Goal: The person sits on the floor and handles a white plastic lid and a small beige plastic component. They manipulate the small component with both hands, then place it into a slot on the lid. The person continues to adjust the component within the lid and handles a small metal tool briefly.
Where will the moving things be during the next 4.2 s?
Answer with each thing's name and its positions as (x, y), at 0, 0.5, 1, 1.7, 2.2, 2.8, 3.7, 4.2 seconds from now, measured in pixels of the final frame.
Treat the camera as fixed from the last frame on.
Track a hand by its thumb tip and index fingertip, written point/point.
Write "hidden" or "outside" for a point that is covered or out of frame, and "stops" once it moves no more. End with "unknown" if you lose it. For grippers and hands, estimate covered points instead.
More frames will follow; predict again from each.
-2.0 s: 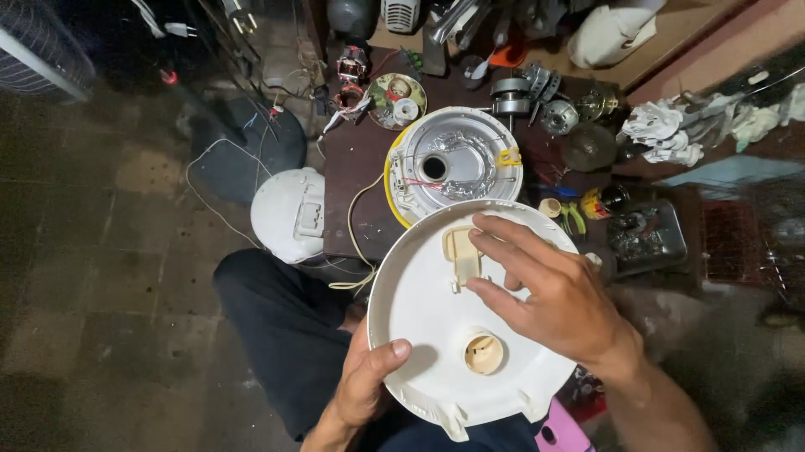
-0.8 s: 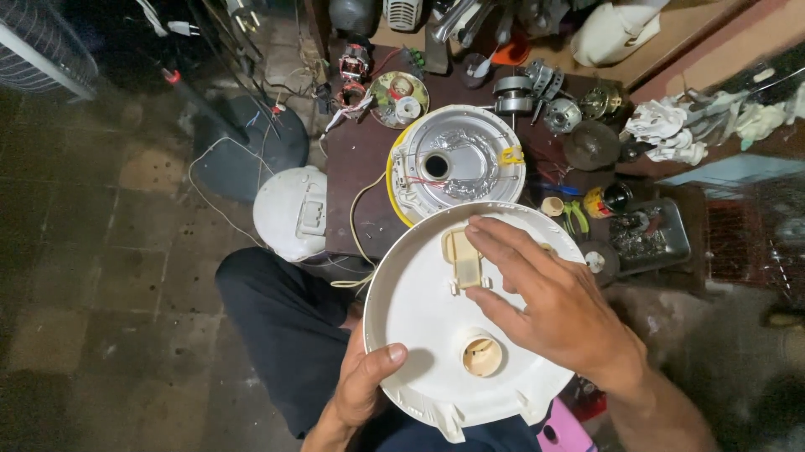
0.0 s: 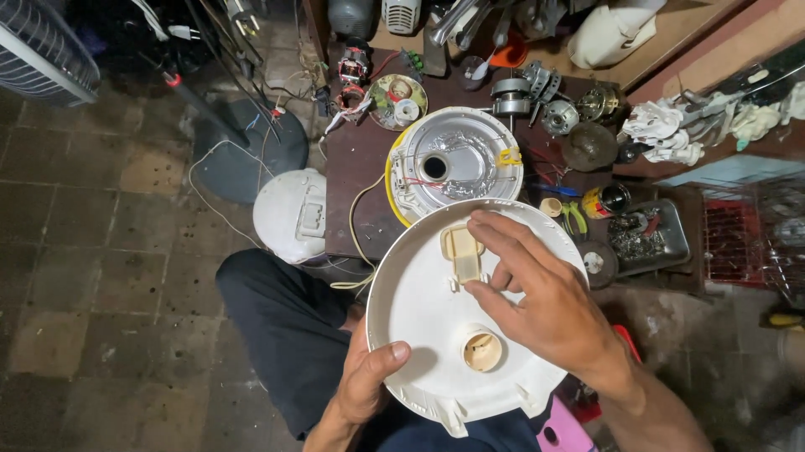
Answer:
white round plastic lid: (475, 313) (475, 310) (471, 310) (468, 315) (476, 319) (478, 323) (458, 308) (451, 304)
left hand: (404, 347)/(418, 288) (404, 347)/(418, 291) (399, 341)/(413, 285) (373, 287)/(419, 267) (396, 295)/(430, 284) (405, 303)/(435, 280) (381, 298)/(410, 269) (376, 295)/(411, 274)
right hand: (473, 285)/(469, 229) (471, 285)/(468, 230) (465, 287)/(464, 232) (494, 288)/(472, 257) (483, 297)/(459, 256) (474, 294)/(453, 250) (502, 262)/(488, 250) (506, 259)/(495, 239)

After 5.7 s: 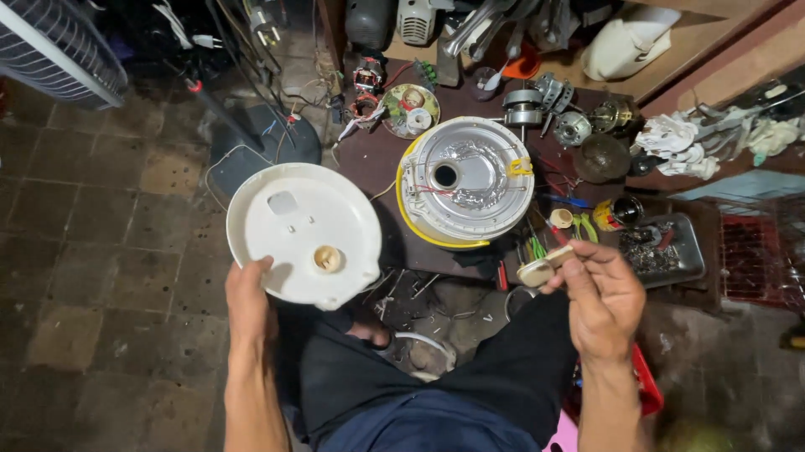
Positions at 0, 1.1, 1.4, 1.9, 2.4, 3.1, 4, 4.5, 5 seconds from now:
white round plastic lid: (304, 235) (348, 177) stops
small beige plastic latch: (543, 266) (484, 298) (479, 300) (490, 299) (437, 294) (383, 255) (377, 250) stops
small white plastic spoon: (494, 79) (494, 79) (494, 79) (494, 79) (494, 79) (494, 79) (474, 69) (448, 81) (443, 86)
left hand: (274, 250)/(267, 241) (317, 193)/(313, 184) (322, 196)/(313, 195) (288, 193)/(282, 201) (438, 299)/(445, 286) (395, 250)/(391, 253) (391, 242)/(390, 246) stops
right hand: (572, 264)/(573, 244) (504, 299)/(506, 284) (500, 302)/(500, 287) (512, 301)/(513, 288) (454, 300)/(450, 288) (495, 102)/(490, 90) (487, 51)/(464, 45) (457, 77)/(439, 69) (449, 83)/(437, 68)

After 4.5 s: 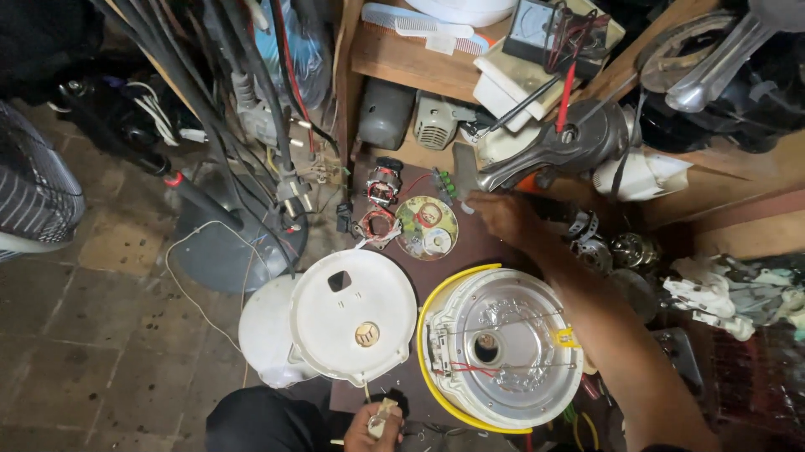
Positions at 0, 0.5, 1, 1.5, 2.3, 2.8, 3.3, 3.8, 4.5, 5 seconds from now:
small beige plastic latch: (380, 418) (379, 418) (379, 418) (377, 420) (352, 438) outside outside outside outside outside
small translucent plastic cup: hidden hidden (504, 206) (502, 214) (549, 260) (559, 430) (436, 421) (432, 428) stops
left hand: (398, 406)/(398, 411) (398, 409)/(398, 411) (396, 408)/(394, 409) (392, 409)/(393, 415) (368, 430)/(364, 427) outside outside outside/(352, 445) outside/(344, 447) outside
right hand: (485, 214)/(466, 203) (477, 220)/(465, 202) (497, 227)/(487, 207) (500, 229)/(502, 215) (595, 305)/(557, 291) outside outside outside (392, 394)/(394, 396) outside

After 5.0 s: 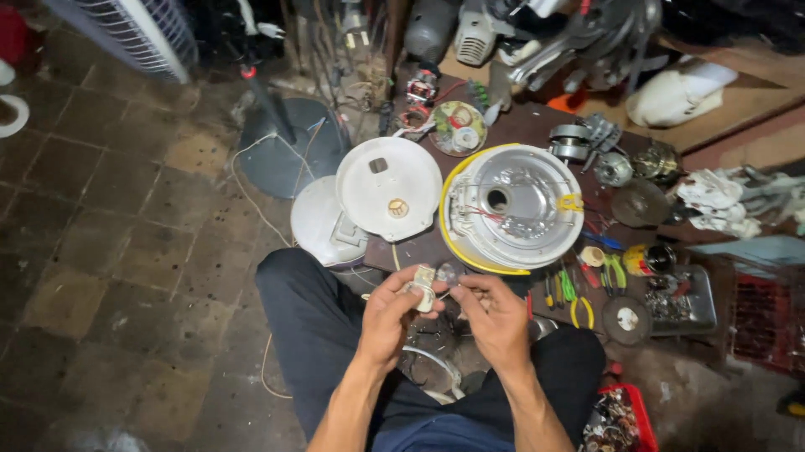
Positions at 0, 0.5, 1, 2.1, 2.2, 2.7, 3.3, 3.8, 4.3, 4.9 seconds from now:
small beige plastic latch: (423, 288) (489, 328) (488, 324) (496, 341) (494, 341) (498, 333) (495, 330) (494, 333) (505, 355) (523, 349)
thin metal pin: (444, 295) (518, 344) (514, 348) (509, 352) (511, 352) (525, 347) (528, 345) (526, 340) (523, 347) (533, 346)
left hand: (419, 291)/(427, 269) (499, 334)/(502, 313) (505, 334)/(493, 307) (501, 354)/(498, 348) (501, 352)/(499, 347) (505, 339)/(505, 333) (503, 336)/(502, 327) (509, 340)/(506, 331) (519, 350)/(516, 341) (519, 366)/(523, 335)
right hand: (456, 288)/(460, 281) (531, 333)/(534, 331) (528, 337)/(529, 328) (511, 358)/(515, 353) (512, 360)/(524, 350) (514, 353)/(538, 349) (518, 350)/(539, 347) (524, 350)/(535, 344) (527, 361)/(539, 355) (535, 356)/(541, 352)

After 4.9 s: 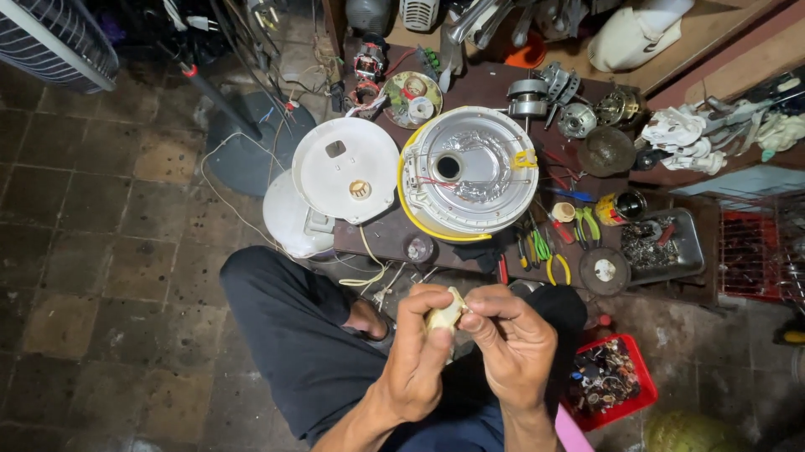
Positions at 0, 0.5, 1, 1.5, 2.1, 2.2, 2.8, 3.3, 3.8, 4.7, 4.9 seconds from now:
small beige plastic latch: (445, 313) (442, 321) (443, 325) (442, 324) (446, 326) (447, 326) (449, 328) (449, 329) (452, 330) stops
thin metal pin: (464, 309) (460, 321) (460, 332) (462, 331) (463, 329) (465, 329) (470, 331) (470, 330) (472, 330) (471, 338) (469, 337)
left hand: (439, 330)/(447, 299) (443, 331)/(454, 312) (441, 331)/(450, 321) (445, 331)/(453, 321) (448, 332)/(459, 321) (449, 333)/(459, 319) (452, 333)/(461, 322) (456, 337)/(463, 327) stops
right hand: (467, 318)/(472, 314) (462, 331)/(470, 328) (458, 336)/(474, 337) (460, 333)/(473, 338) (464, 334)/(469, 329) (468, 333)/(469, 328) (474, 332)/(474, 329) (474, 331)/(472, 326) (476, 332)/(475, 326) (477, 338)/(472, 335) (480, 340)/(474, 336)

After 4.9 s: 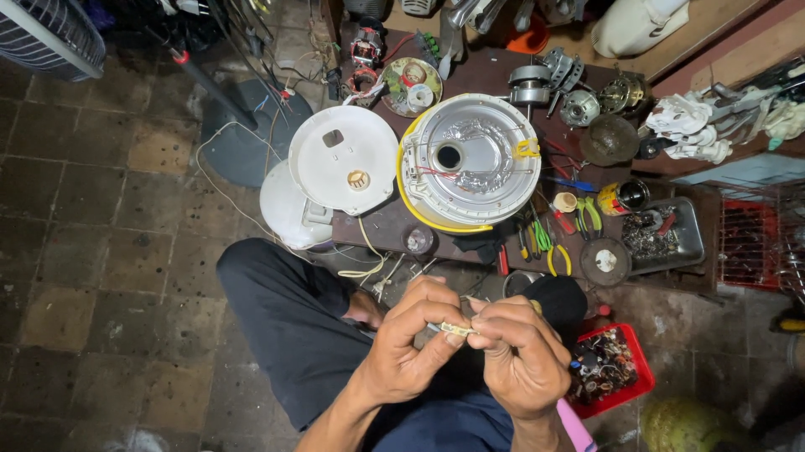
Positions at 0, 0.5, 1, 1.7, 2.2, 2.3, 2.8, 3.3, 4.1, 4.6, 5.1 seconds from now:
left hand: (459, 333)/(467, 327) (459, 331)/(464, 325) (458, 329)/(467, 320) (458, 329)/(469, 322) (458, 330)/(467, 324) (458, 331)/(465, 324) (456, 329)/(465, 325) (454, 327)/(465, 325) (457, 328)/(463, 305) (433, 318)/(457, 310) (445, 325)/(470, 324)
right hand: (482, 334)/(476, 330) (477, 332)/(475, 331) (471, 331)/(476, 329) (468, 338)/(478, 344) (467, 344)/(477, 341) (466, 344)/(476, 341) (468, 350)/(475, 344) (468, 348)/(473, 348) (469, 343)/(478, 340) (467, 335)/(477, 335) (462, 345)/(475, 343)

